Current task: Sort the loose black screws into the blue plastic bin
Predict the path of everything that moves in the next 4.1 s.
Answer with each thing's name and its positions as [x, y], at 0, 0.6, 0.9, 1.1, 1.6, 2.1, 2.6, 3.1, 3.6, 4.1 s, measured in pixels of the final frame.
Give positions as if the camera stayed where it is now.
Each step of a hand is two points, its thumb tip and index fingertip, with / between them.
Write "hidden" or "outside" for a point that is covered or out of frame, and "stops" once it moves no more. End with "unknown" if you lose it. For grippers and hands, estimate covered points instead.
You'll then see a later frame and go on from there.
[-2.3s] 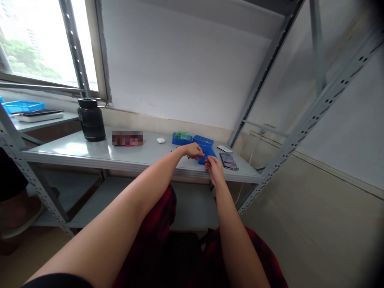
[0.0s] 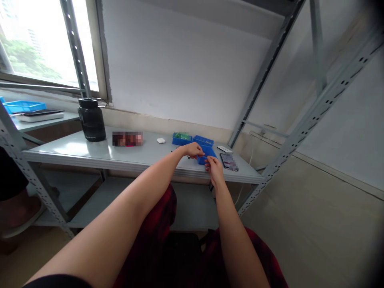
left hand: [205, 155]/[202, 158] [210, 159]/[211, 158] [210, 155]/[210, 156] [209, 154]/[209, 155] [205, 158]/[206, 160] [205, 157]/[205, 159] [207, 154]/[206, 157] [207, 152]/[206, 155] [206, 148]/[203, 152] [185, 149]/[184, 149]
right hand: [207, 156]/[207, 158] [210, 155]/[209, 157] [208, 154]/[208, 156] [210, 154]/[211, 156] [208, 156]/[209, 157] [209, 156]/[210, 158] [208, 155]/[209, 156] [212, 154]/[212, 155] [212, 154]/[211, 155] [213, 149]/[213, 148]

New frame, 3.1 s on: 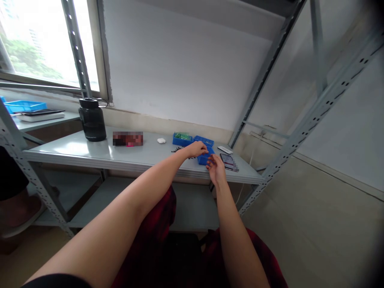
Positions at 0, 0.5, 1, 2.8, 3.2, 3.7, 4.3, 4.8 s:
left hand: [207, 152]/[206, 156] [206, 148]/[203, 153] [185, 149]/[184, 149] unknown
right hand: [212, 155]/[212, 155] [212, 154]/[211, 156] [213, 150]/[213, 148] [204, 157]/[203, 156] [213, 151]/[211, 151] [213, 152]/[213, 154] stops

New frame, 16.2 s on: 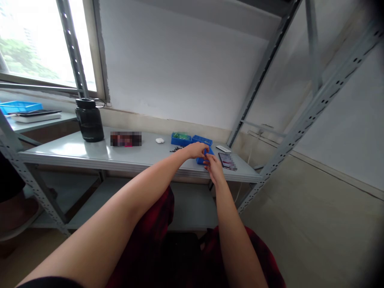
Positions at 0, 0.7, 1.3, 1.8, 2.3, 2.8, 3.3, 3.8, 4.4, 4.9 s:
bunch of small black screws: hidden hidden hidden hidden hidden hidden [193, 156] [194, 152] [207, 152] [209, 152]
left hand: [204, 157]/[208, 155] [201, 161]/[202, 154] [189, 158]/[189, 157] [185, 161]/[186, 159] [188, 160]/[191, 157] [190, 160]/[191, 158] [191, 159]/[193, 160] [191, 156]/[193, 156] [207, 155]/[209, 156] [209, 152]/[210, 154]

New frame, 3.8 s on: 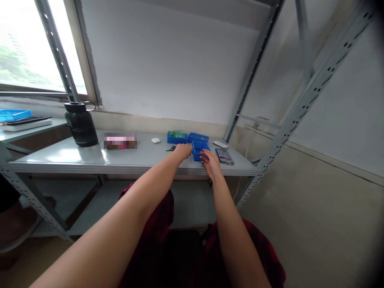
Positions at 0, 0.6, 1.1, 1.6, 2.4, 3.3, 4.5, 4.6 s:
bunch of small black screws: [190, 150] [203, 149] stops
left hand: [188, 154]/[189, 154] [203, 152]/[205, 153] [204, 149]/[206, 151] [203, 150]/[204, 151] stops

